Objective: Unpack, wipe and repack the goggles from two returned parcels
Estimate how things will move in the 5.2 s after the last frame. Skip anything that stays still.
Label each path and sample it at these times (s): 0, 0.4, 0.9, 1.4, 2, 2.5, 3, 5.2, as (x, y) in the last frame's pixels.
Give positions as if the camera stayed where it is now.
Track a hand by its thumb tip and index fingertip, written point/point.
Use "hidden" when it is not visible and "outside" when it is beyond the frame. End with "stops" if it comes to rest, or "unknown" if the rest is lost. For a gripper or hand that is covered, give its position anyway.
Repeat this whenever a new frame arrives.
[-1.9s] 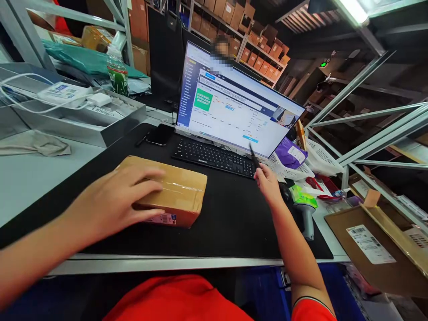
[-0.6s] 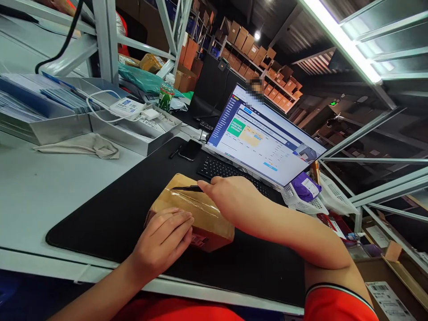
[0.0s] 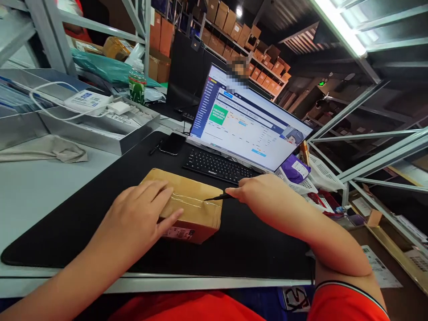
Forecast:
brown cardboard shipping box: (182, 207) (185, 204) (181, 210) (161, 216) (168, 220) (168, 226) (145, 211) (185, 203)
black utility knife: (221, 197) (258, 195) (205, 179) (212, 177) (229, 217) (233, 207) (258, 200) (269, 192)
silver box sleeve with goggles print: hidden hidden hidden (169, 217) (176, 215) (172, 218) (157, 190) (190, 195)
left hand: (179, 210)/(173, 193) (187, 213)/(172, 205) (172, 207)/(154, 217) (120, 261)/(138, 232) (188, 201)/(189, 177) (191, 196)/(186, 185) (155, 175)/(141, 157) unknown
right hand: (245, 195)/(230, 197) (268, 198)/(254, 192) (196, 198)/(197, 187) (211, 187)/(205, 189) (247, 217)/(234, 207) (254, 207)/(240, 198) (264, 208)/(256, 197) (185, 252)/(188, 218)

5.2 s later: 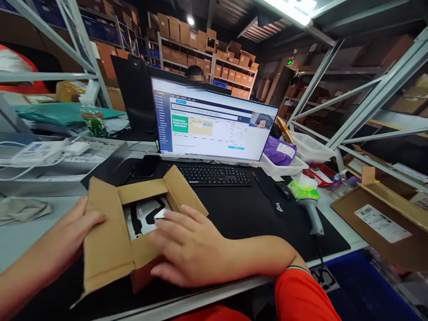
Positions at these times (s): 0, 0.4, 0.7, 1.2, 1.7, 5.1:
brown cardboard shipping box: (142, 227) (137, 234) (142, 243) (143, 241) (152, 238) hidden
silver box sleeve with goggles print: (147, 217) (124, 222) (127, 237) (129, 233) (131, 231) (138, 239)
right hand: (146, 281)/(150, 242) (148, 266)/(153, 227) (164, 303)/(172, 283) (163, 299)/(162, 227) (171, 263)/(178, 207) (169, 190)/(158, 192)

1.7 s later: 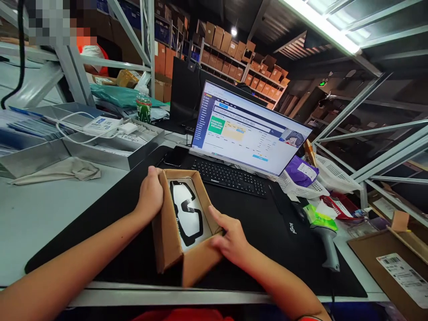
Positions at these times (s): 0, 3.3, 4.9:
silver box sleeve with goggles print: (187, 212) (204, 221) (204, 221)
clear plastic wrap: hidden (189, 185) (115, 182)
right hand: (198, 251)/(206, 201) (199, 183)/(190, 182) (77, 224)/(78, 217)

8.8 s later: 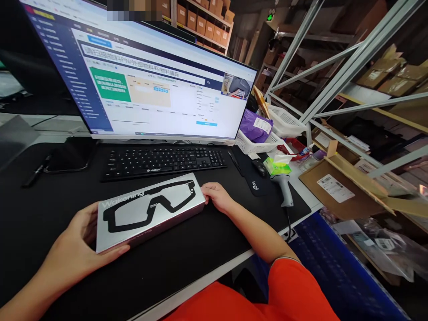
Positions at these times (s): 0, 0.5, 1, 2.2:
silver box sleeve with goggles print: (151, 212) hidden hidden outside
silver inner box tray: hidden (192, 184) (192, 189) (182, 210)
right hand: (196, 189)/(204, 198) (214, 175)/(220, 182) (221, 193)/(215, 163) (213, 224)/(211, 230)

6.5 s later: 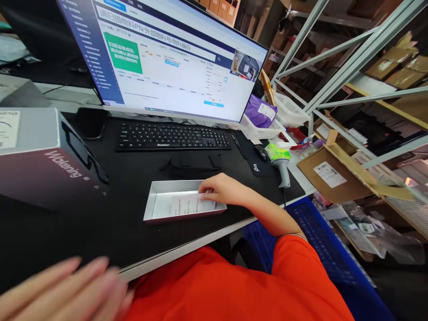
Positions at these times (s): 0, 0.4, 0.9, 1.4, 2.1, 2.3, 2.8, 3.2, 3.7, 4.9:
silver inner box tray: (184, 200) (188, 198) hidden hidden (174, 162) (174, 161) (170, 168) (164, 164) (187, 152) (187, 152)
black zippered goggles case: (193, 165) (193, 165) (196, 165) (205, 166) (229, 149) (237, 139) (236, 147) (233, 147) (136, 179) (162, 182)
right hand: (197, 196)/(200, 197) (221, 163)/(217, 158) (207, 175)/(205, 156) (212, 168)/(211, 155) (238, 151)/(239, 142) (243, 149)/(246, 138) (246, 152)/(249, 145) (247, 152)/(249, 143) (168, 200)/(169, 171) (185, 222)/(186, 229)

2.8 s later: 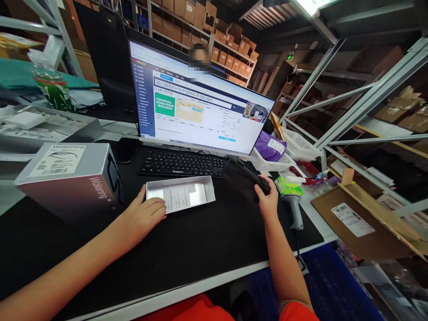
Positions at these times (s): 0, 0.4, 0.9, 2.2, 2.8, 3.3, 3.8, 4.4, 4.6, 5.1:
silver inner box tray: (181, 194) (176, 190) (198, 183) stops
black zippered goggles case: (244, 179) (241, 180) (150, 205) (170, 209) (159, 183) (169, 220) (166, 236) (186, 238) (192, 236) (192, 226)
grey cloth goggles pouch: hidden hidden hidden hidden (163, 176) (166, 207) (181, 195) (224, 175) (214, 178) (200, 197)
left hand: (164, 213)/(162, 215) (164, 206)/(169, 204) (159, 233)/(144, 184) (174, 199)/(166, 179) (159, 186)/(154, 171) (180, 241)/(181, 221) (174, 247)/(168, 218) (188, 262)/(173, 270) (191, 256)/(164, 268) (201, 255)/(195, 260)
right hand: (254, 186)/(258, 178) (255, 186)/(258, 177) (173, 231)/(179, 199) (184, 258)/(183, 266) (200, 196)/(180, 191) (176, 222)/(181, 197) (187, 219)/(194, 192) (236, 184)/(232, 167) (227, 188)/(222, 172) (215, 195)/(198, 183)

